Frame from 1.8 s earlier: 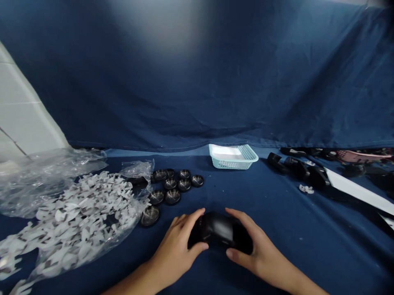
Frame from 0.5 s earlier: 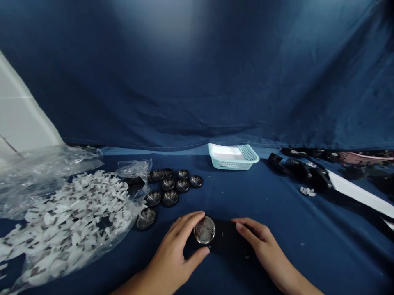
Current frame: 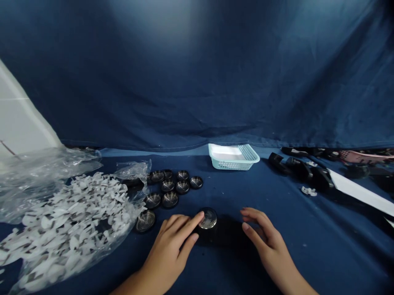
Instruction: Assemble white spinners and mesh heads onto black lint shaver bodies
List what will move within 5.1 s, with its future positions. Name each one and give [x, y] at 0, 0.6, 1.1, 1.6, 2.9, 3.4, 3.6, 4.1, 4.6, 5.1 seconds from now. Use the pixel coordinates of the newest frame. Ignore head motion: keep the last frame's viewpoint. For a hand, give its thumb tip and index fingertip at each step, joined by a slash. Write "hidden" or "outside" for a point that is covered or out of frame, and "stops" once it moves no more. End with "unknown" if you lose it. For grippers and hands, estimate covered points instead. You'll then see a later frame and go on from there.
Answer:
black lint shaver with mesh head: [220, 230] [210, 216] [205, 202] [207, 203] [205, 204] [235, 244] [234, 246] [219, 224] [236, 255] [220, 223]
left hand: [193, 233]/[204, 213] [188, 231]/[195, 224] [190, 228]/[194, 216] [202, 222]/[204, 206] [200, 226]/[204, 206] [203, 252]/[220, 250] [204, 251]/[221, 244] [209, 240]/[214, 224] [211, 273]/[222, 261] [209, 248]/[209, 221]
right hand: [245, 223]/[241, 214] [240, 233]/[233, 217] [228, 255]/[219, 241] [228, 253]/[219, 234] [231, 245]/[229, 215] [233, 260]/[228, 217] [229, 266]/[222, 224] [234, 240]/[230, 214] [251, 215]/[241, 215] [238, 231]/[228, 218]

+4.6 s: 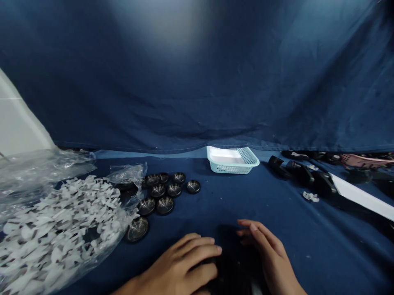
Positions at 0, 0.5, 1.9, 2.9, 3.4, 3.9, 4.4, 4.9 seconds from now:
black lint shaver with mesh head: [234, 270] [218, 233] [225, 273] [247, 258] [262, 225] [279, 190] [240, 218] [242, 218]
left hand: [207, 291]/[218, 278] [205, 262]/[206, 230] [202, 271]/[220, 253] [192, 228]/[194, 220] [195, 238]/[198, 231] [195, 242]/[199, 232] [199, 246]/[206, 230] [200, 243]/[206, 228]
right hand: [251, 224]/[240, 223] [236, 242]/[226, 227] [236, 243]/[223, 244] [233, 235]/[226, 219] unknown

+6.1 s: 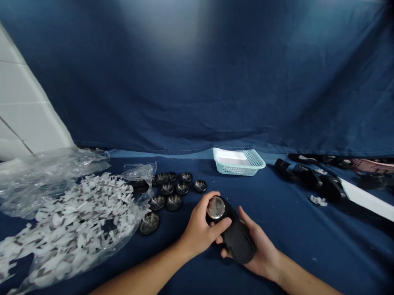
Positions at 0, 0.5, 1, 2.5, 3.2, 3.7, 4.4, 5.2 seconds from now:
black lint shaver with mesh head: [231, 229] [233, 220] [235, 223] [238, 227] [238, 225] [236, 224] [230, 214] [232, 216]
left hand: [227, 220]/[220, 195] [223, 218]/[216, 190] [225, 223]/[216, 197] [231, 229]/[220, 202] [230, 227]/[217, 201] [226, 218]/[215, 195] [222, 214]/[214, 194] [221, 212]/[212, 191]
right hand: [236, 208]/[218, 225] [237, 220]/[228, 205] [241, 216]/[227, 220] [241, 209]/[227, 231] [240, 211]/[228, 226] [241, 207]/[225, 227] [240, 213]/[229, 202] [238, 207]/[221, 222]

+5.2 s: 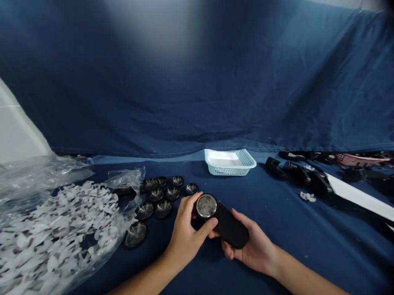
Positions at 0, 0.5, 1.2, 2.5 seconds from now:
black lint shaver with mesh head: [223, 220] [213, 213] [216, 211] [222, 209]
left hand: [212, 217]/[203, 195] [203, 202]/[196, 193] [198, 198]/[200, 204] [213, 218]/[204, 194]
right hand: [230, 210]/[213, 228] [236, 206]/[223, 227] [238, 202]/[230, 219] [233, 220]/[231, 194]

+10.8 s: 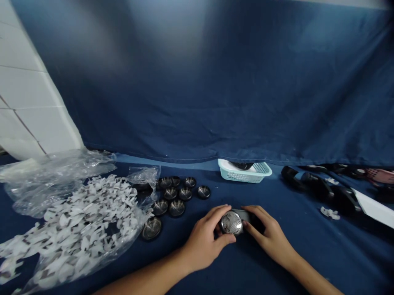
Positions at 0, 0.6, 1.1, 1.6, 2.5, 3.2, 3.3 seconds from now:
black lint shaver with mesh head: [239, 220] [241, 224] [239, 223] [241, 228] [235, 225] stops
black lint shaver body: [242, 165] [242, 165] [242, 165] [242, 165] [237, 165] [282, 204] [275, 208]
left hand: [233, 240]/[233, 208] [233, 245]/[236, 212] [235, 238]/[227, 206] [224, 240]/[229, 207] [223, 240]/[227, 209] [223, 233]/[226, 204] [224, 233]/[225, 204]
right hand: [245, 221]/[241, 210] [246, 222]/[246, 213] [246, 228]/[245, 216] [246, 237]/[241, 220] [241, 159]/[250, 155] [287, 197]/[301, 184] [281, 207]/[292, 193]

